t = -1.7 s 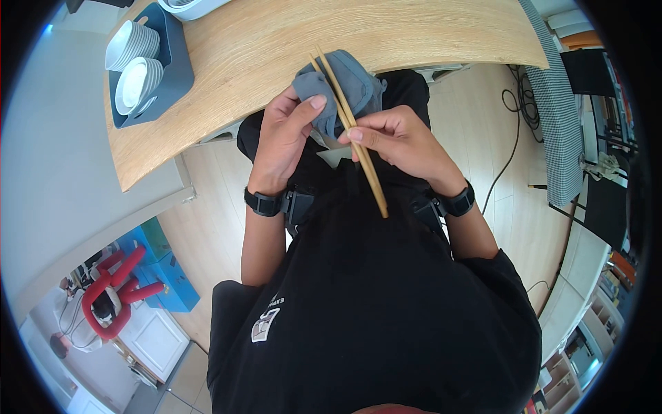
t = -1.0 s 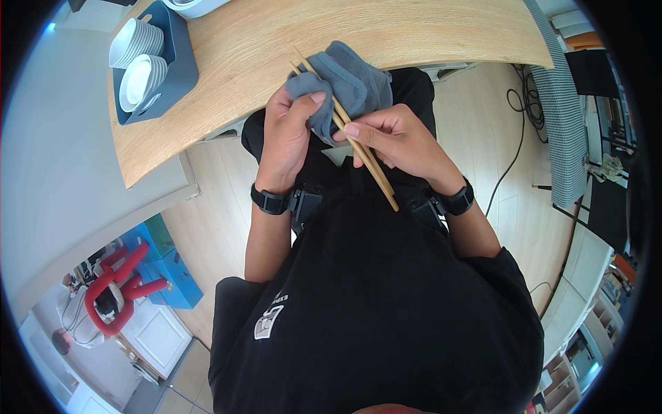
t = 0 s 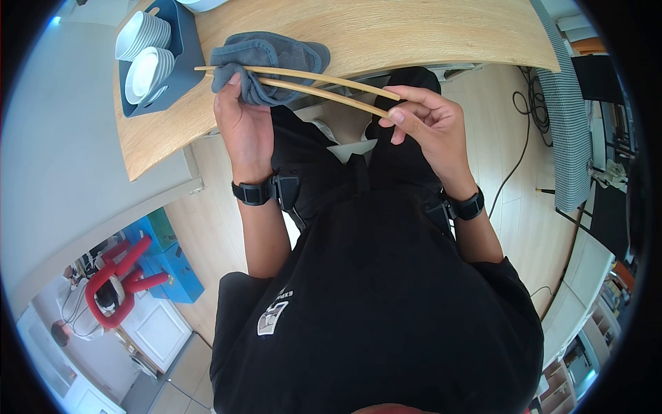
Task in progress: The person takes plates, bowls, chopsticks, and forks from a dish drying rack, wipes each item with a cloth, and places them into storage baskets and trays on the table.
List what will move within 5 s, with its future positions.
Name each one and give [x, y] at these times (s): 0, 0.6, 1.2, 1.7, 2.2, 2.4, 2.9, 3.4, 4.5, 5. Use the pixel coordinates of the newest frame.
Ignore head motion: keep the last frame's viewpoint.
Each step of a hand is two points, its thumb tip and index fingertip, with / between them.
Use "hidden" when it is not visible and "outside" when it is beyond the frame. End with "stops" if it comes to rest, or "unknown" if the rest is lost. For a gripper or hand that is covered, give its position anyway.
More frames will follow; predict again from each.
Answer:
gray cloth: [267, 66] [305, 65] [323, 66] [252, 68] [276, 49] [254, 38] [248, 45] stops
pair of wooden chopsticks: [301, 83] [299, 67] [303, 72] [321, 82] [345, 63] [406, 12] outside outside hidden hidden
left hand: [231, 76]/[240, 54] [278, 76]/[282, 53] [302, 74]/[304, 59] [223, 80]/[229, 63] [247, 60]/[248, 44] [231, 50]/[231, 39] [226, 60]/[224, 52] [233, 58]/[228, 50] stops
right hand: [392, 112]/[385, 89] [387, 109]/[386, 90] [386, 114]/[384, 98] [410, 104]/[406, 91] [433, 77]/[429, 70] [488, 44]/[484, 37] outside outside outside outside

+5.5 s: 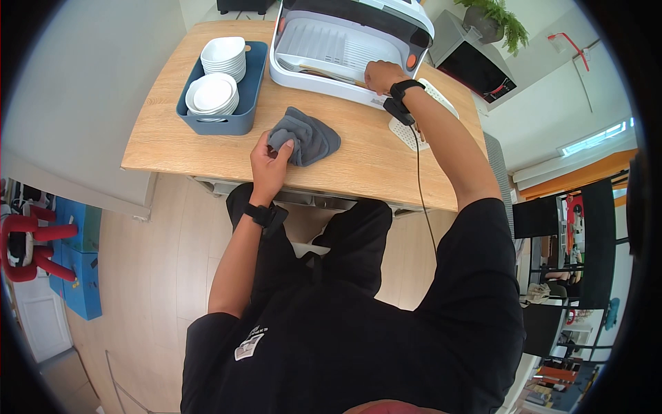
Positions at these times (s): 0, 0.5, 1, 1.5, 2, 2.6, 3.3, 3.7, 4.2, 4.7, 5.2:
pair of wooden chopsticks: [336, 76] [340, 77] [340, 78] [340, 78] [351, 73] [360, 72] [322, 83] [315, 84] [307, 80] [306, 98] [314, 128]
right hand: [374, 83]/[373, 83] [376, 89]/[376, 90] [376, 89]/[376, 89] [376, 89]/[376, 90] [387, 83]/[389, 81] [335, 91]/[335, 94] [302, 123]/[302, 121] [299, 110]/[307, 121] [344, 60]/[336, 60] [302, 113]/[304, 113] [325, 139]/[311, 126]

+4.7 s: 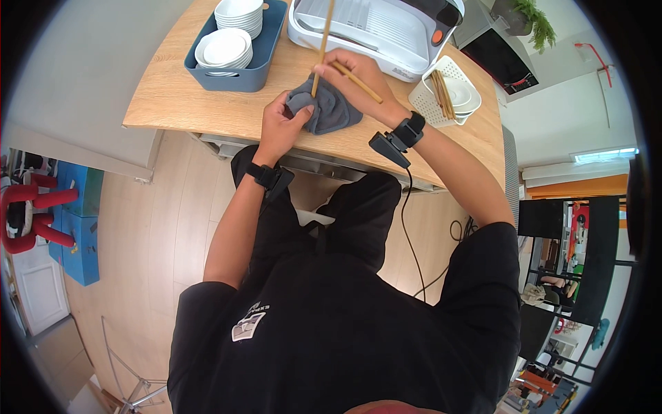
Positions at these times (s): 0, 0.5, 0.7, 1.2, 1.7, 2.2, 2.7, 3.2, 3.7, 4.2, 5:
gray cloth: [324, 107] [314, 94] [312, 94] [321, 96] [323, 99] [321, 99] [319, 101] [315, 102] [316, 104] [315, 101] [323, 109]
pair of wooden chopsticks: [326, 58] [332, 88] [325, 97] [325, 112] [324, 119] [330, 107] [322, 116] [329, 125] [319, 124] [341, 134] [311, 115]
left hand: [311, 106]/[309, 95] [298, 93]/[301, 86] [297, 93]/[302, 87] [297, 93]/[304, 88] [296, 92]/[303, 88] [295, 92]/[301, 87] [296, 93]/[301, 89] [292, 95]/[296, 90] [291, 95]/[295, 90] [291, 95]/[296, 89] [301, 103]/[304, 98]
right hand: [322, 70]/[323, 72] [344, 100]/[330, 85] [343, 119]/[324, 107] [340, 139]/[324, 124] [342, 148]/[323, 139] [357, 133]/[345, 119] [342, 142]/[330, 115] [376, 169]/[373, 158] [367, 169]/[358, 160] [394, 176]/[389, 168] [352, 161]/[348, 155]

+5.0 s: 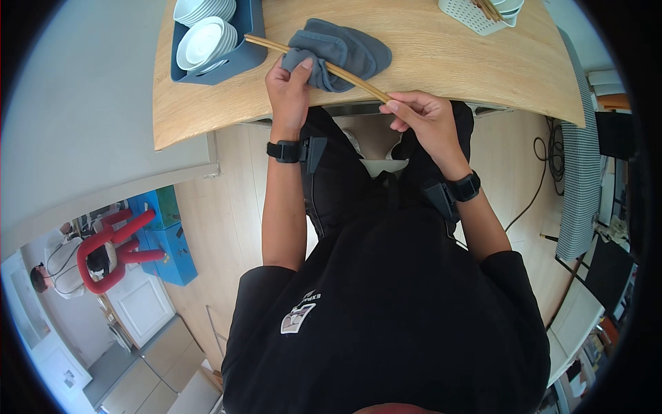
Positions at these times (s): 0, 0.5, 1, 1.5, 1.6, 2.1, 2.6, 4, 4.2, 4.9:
gray cloth: [336, 54] [328, 51] [341, 53] [398, 77] [397, 75] [349, 49] [403, 70] [339, 47] stops
pair of wooden chopsticks: [326, 66] [373, 72] [346, 70] [338, 53] [342, 57] [393, 80] [360, 54] [389, 77] [384, 74] [380, 77]
left hand: [306, 59]/[308, 51] [296, 57]/[295, 44] [307, 58]/[307, 46] [378, 83]/[374, 74] [371, 77]/[368, 71] [316, 47]/[321, 41] [378, 71]/[380, 64] [307, 48]/[309, 38] stops
right hand: [394, 103]/[388, 96] [447, 102]/[439, 93] [416, 111]/[408, 104] [402, 107]/[396, 100] [409, 108]/[404, 100] [452, 124]/[454, 112] [427, 116]/[424, 109] [452, 114]/[453, 103] [449, 111]/[449, 99] [439, 113]/[439, 100]

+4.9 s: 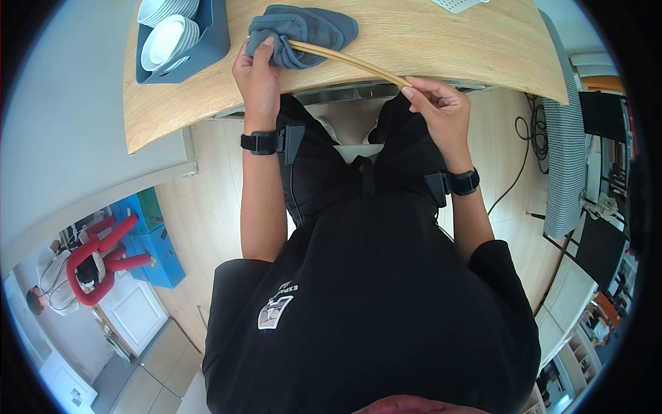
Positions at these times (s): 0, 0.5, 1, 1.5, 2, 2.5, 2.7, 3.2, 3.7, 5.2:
gray cloth: [300, 35] [295, 35] [357, 54] [341, 45] [287, 32] [283, 30] [286, 30] [288, 33] [298, 37] [293, 39]
pair of wooden chopsticks: [343, 58] [352, 55] [312, 43] [334, 55] [356, 54] [348, 57] [342, 58] [340, 59] [322, 57] outside
left hand: [267, 40]/[269, 30] [262, 39]/[265, 30] [334, 55]/[333, 49] [314, 45]/[315, 39] [255, 37]/[257, 30] [256, 36]/[256, 31] [255, 36]/[256, 32] [257, 38]/[259, 32] [265, 42]/[265, 36] [263, 44]/[264, 39]
right hand: [408, 91]/[407, 78] [423, 89]/[423, 77] [387, 99]/[387, 87] [404, 96]/[404, 83] [434, 88]/[436, 77] [421, 92]/[422, 80] [413, 93]/[412, 82] [408, 92]/[407, 80] [399, 93]/[397, 83] [551, 40]/[556, 34]

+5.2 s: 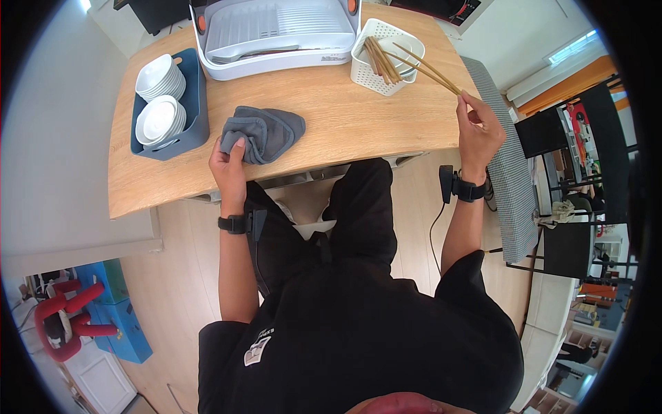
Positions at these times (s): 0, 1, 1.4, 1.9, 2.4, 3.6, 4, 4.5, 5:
pair of wooden chopsticks: [425, 67] [408, 66] [395, 67] [383, 61] [377, 60] hidden hidden hidden hidden
single wooden chopstick: hidden hidden hidden hidden hidden [275, 51] [275, 51] [278, 51] [292, 39]
right hand: [462, 100]/[466, 94] [434, 99]/[439, 96] [414, 92]/[419, 89] [390, 82]/[398, 80] [384, 84]/[387, 78] [308, 49]/[307, 45] [316, 48]/[309, 45] [316, 45]/[310, 40] [338, 28]/[334, 22]

